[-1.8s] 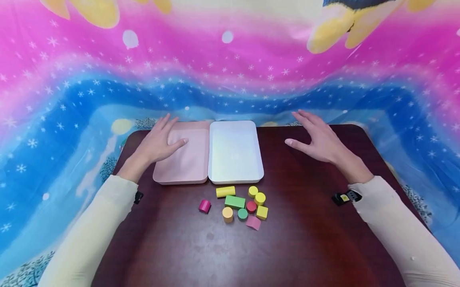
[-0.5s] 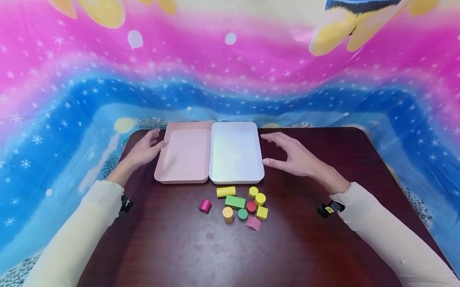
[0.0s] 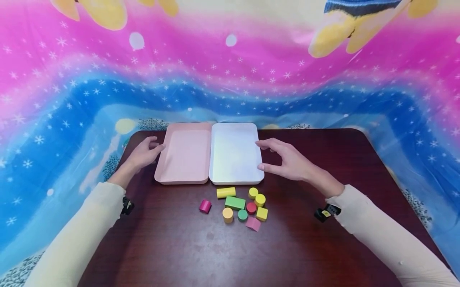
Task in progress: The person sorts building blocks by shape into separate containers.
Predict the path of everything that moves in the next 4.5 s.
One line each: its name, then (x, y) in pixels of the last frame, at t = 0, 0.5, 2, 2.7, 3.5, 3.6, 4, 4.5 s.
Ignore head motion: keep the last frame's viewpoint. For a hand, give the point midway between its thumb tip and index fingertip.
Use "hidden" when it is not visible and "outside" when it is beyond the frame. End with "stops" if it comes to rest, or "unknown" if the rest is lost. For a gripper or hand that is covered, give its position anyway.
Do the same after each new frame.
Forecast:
left hand: (161, 140) (163, 145) (165, 148) stops
right hand: (259, 155) (246, 164) (212, 179) (202, 195) (204, 204) (204, 205) stops

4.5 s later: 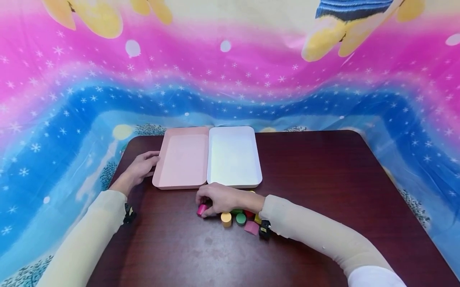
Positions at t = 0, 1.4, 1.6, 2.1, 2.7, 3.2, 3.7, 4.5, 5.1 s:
magenta cylinder block: (203, 210) (201, 206) (202, 203) (204, 193) (203, 178) (199, 171) (198, 169) (199, 175) (200, 178)
right hand: (202, 212) (200, 208) (200, 205) (203, 195) (204, 178) (200, 171) (198, 168) (200, 174) (200, 177)

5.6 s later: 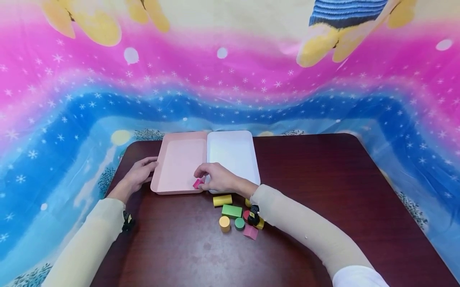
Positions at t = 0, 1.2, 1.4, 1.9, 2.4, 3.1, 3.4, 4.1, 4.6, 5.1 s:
right hand: (198, 183) (201, 179) (203, 179) (211, 181) (218, 183) (225, 190) (228, 192) (231, 199) (227, 207) (221, 219)

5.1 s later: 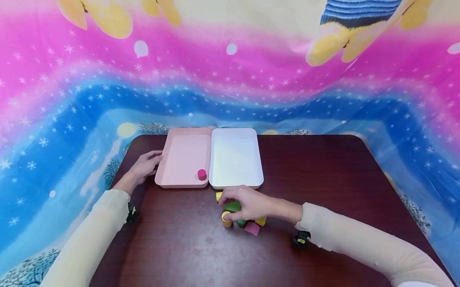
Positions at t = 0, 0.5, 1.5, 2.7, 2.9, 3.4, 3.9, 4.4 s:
orange cylinder block: (227, 219) (227, 219) (227, 218) (225, 216) (222, 214) (213, 212) (212, 207) (210, 200)
right hand: (224, 214) (226, 220) (225, 220) (224, 218) (222, 216) (212, 214) (212, 208) (209, 200)

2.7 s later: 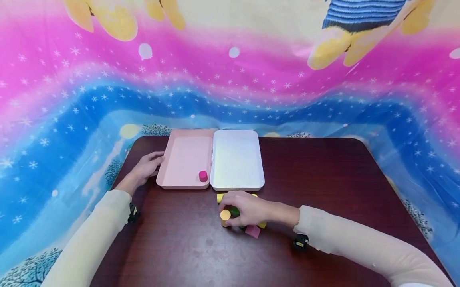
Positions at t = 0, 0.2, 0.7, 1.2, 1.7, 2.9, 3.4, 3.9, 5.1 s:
orange cylinder block: (226, 218) (223, 216) (214, 213) (212, 208) (211, 202) (208, 183) (205, 174) (204, 170) (199, 175)
right hand: (225, 220) (222, 218) (213, 216) (213, 209) (210, 202) (207, 181) (205, 172) (204, 167) (198, 173)

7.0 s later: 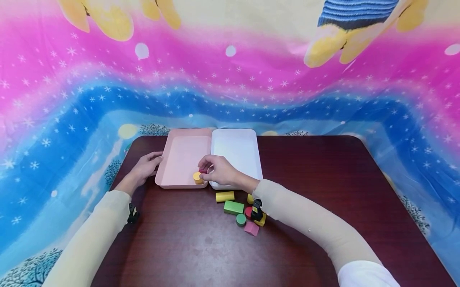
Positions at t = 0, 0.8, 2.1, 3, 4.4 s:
right hand: (202, 173) (204, 171) (222, 181) (233, 201) (236, 208)

